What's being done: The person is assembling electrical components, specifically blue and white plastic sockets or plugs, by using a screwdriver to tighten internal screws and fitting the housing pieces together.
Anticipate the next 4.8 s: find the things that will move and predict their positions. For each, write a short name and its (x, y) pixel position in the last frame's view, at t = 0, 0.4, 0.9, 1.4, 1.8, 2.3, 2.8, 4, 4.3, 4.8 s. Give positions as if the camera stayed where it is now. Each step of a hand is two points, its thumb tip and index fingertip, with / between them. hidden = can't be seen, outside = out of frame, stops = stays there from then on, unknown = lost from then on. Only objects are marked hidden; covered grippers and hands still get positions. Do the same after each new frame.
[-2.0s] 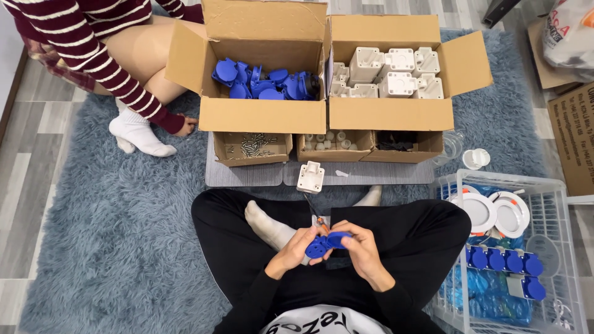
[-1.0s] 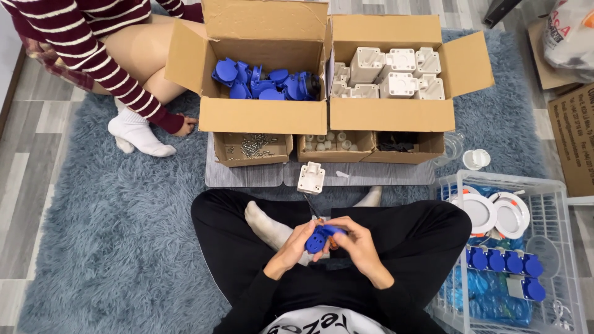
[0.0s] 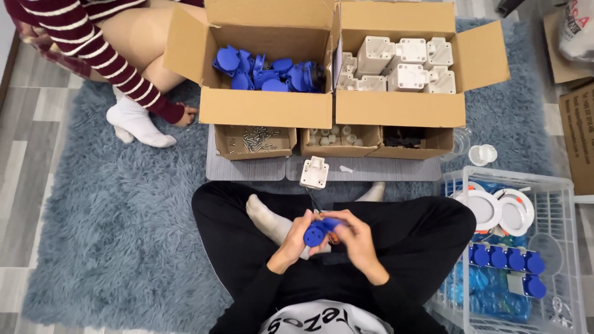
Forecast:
blue socket cover with flip lid: (319, 231) (323, 234) (321, 223) (324, 220) (327, 222) (290, 177) (251, 70) stops
left hand: (305, 208)/(322, 229) (310, 211)/(327, 225) (330, 240)/(325, 208) (328, 229)/(329, 208) (341, 245)/(334, 207) (302, 184)/(309, 169) (277, 132)/(279, 121) (331, 188)/(322, 160) stops
right hand: (338, 224)/(328, 216) (317, 251)/(324, 217) (338, 231)/(333, 208) (339, 230)/(333, 213) (336, 233)/(335, 216) (347, 232)/(348, 210) (349, 228)/(348, 215) (349, 176)/(344, 171) (341, 179)/(336, 177) (340, 179)/(335, 179)

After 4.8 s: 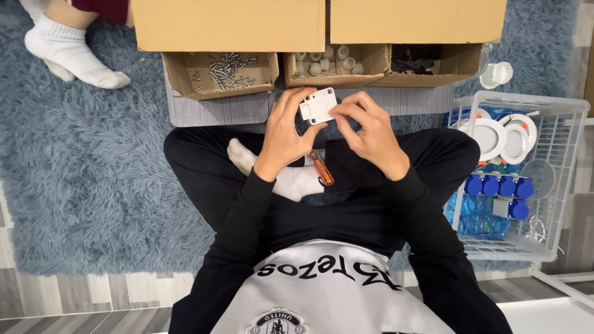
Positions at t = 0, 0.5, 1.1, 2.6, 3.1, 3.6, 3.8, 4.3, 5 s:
white plastic socket housing: (318, 106) (318, 106) (315, 115) (320, 135) (325, 143) (324, 146) (322, 145) (315, 149) (315, 148)
left hand: (327, 123)/(316, 89) (328, 124)/(317, 89) (324, 131)/(318, 97) (328, 153)/(323, 124) (314, 147)/(321, 119) (314, 159)/(315, 117) (315, 166)/(315, 122) (310, 159)/(316, 128) (313, 164)/(310, 126)
right hand: (338, 112)/(331, 112) (331, 102)/(325, 101) (323, 99)/(319, 100) (349, 116)/(348, 102) (329, 164)/(330, 129) (331, 171)/(329, 136) (328, 176)/(336, 118) (323, 172)/(327, 131) (323, 172)/(325, 118)

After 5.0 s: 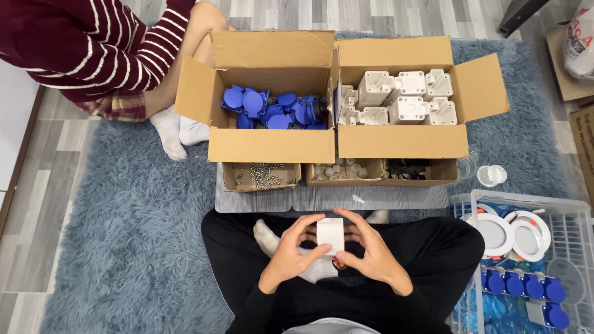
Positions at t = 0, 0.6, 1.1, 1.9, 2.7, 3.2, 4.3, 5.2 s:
white plastic socket housing: (330, 236) (332, 229) (335, 231) (345, 219) (384, 105) stops
assembled white socket with blue cover: (547, 314) (547, 314) (547, 314) (547, 314) (547, 314) (547, 314) (539, 264) (327, 211)
left hand: (327, 249)/(325, 217) (327, 252)/(322, 214) (330, 252)/(325, 218) (333, 253)/(321, 214) (323, 251)/(325, 234) (338, 249)/(342, 234) (348, 243)/(350, 233) (327, 211)/(325, 206)
right hand: (337, 257)/(337, 211) (336, 249)/(339, 208) (335, 247)/(336, 209) (360, 236)/(352, 212) (409, 95)/(394, 74) outside (516, 263)/(559, 259) (326, 223)/(331, 202)

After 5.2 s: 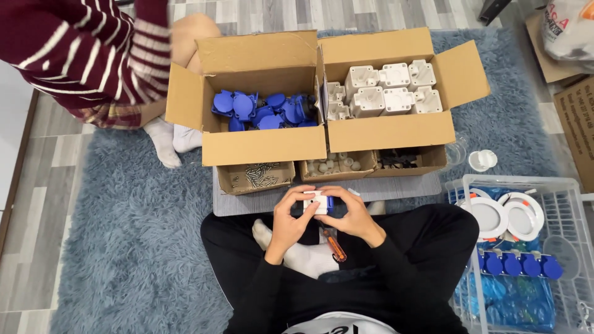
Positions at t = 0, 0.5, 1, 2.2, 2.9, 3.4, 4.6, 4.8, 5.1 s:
orange-handled screwdriver: (333, 244) (333, 244) (333, 244) (333, 244) (333, 244) (333, 244) (412, 220) (419, 216) (410, 215)
left hand: (318, 203)/(315, 198) (314, 204)/(317, 193) (322, 202)/(310, 193) (306, 204)/(316, 190) (329, 177)/(332, 171) (326, 210)/(323, 195) stops
right hand: (318, 215)/(322, 194) (317, 215)/(323, 195) (316, 214)/(321, 193) (314, 214)/(319, 193) (316, 213)/(323, 192) (332, 219)/(341, 198) (440, 212)/(432, 209) (449, 211)/(442, 208) (438, 208)/(429, 205)

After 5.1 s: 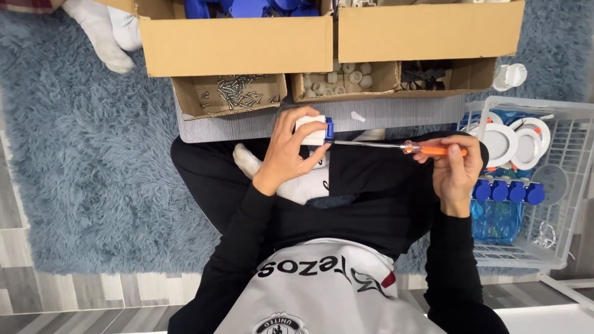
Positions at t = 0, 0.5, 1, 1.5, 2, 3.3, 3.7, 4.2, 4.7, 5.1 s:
orange-handled screwdriver: (420, 148) (413, 148) (408, 147) (408, 145) (408, 147) (410, 147) (415, 142) (416, 149) (420, 146) (421, 142)
left hand: (327, 143)/(327, 124) (322, 144)/(325, 120) (321, 144)/(323, 121) (322, 143)/(322, 121) (322, 144)/(321, 122) (321, 145)/(320, 125) (323, 145)/(320, 124) (326, 142)/(322, 121) (285, 113)/(289, 115) (316, 142)/(311, 128)
right hand: (458, 145)/(448, 141) (428, 153)/(431, 143) (423, 145)/(424, 136) (419, 143)/(422, 132) (413, 147)/(418, 132) (431, 131)/(416, 133) (422, 149)/(425, 132) (429, 148)/(426, 141) (438, 145)/(432, 137) (436, 148)/(433, 135)

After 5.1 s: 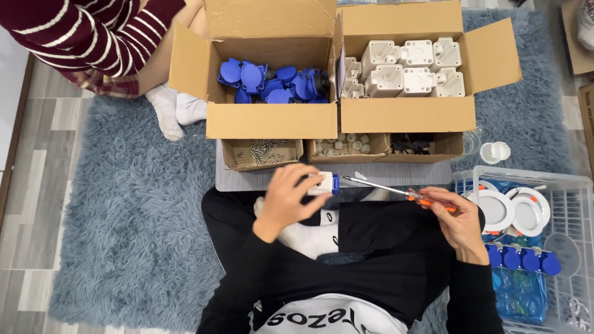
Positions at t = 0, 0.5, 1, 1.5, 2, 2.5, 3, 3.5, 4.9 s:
left hand: (328, 190)/(324, 178) (336, 196)/(340, 172) (330, 192)/(338, 182) (340, 194)/(338, 180) (338, 193)/(339, 182) (337, 191)/(338, 182) (336, 191)/(337, 183) (335, 190)/(336, 182) (332, 195)/(335, 184)
right hand: (434, 203)/(430, 192) (440, 199)/(432, 192) (434, 197)/(428, 191) (431, 193)/(422, 194) (429, 190)/(413, 188) (425, 196)/(416, 188) (419, 202)/(418, 189) (419, 203)/(422, 188) (429, 197)/(415, 192)

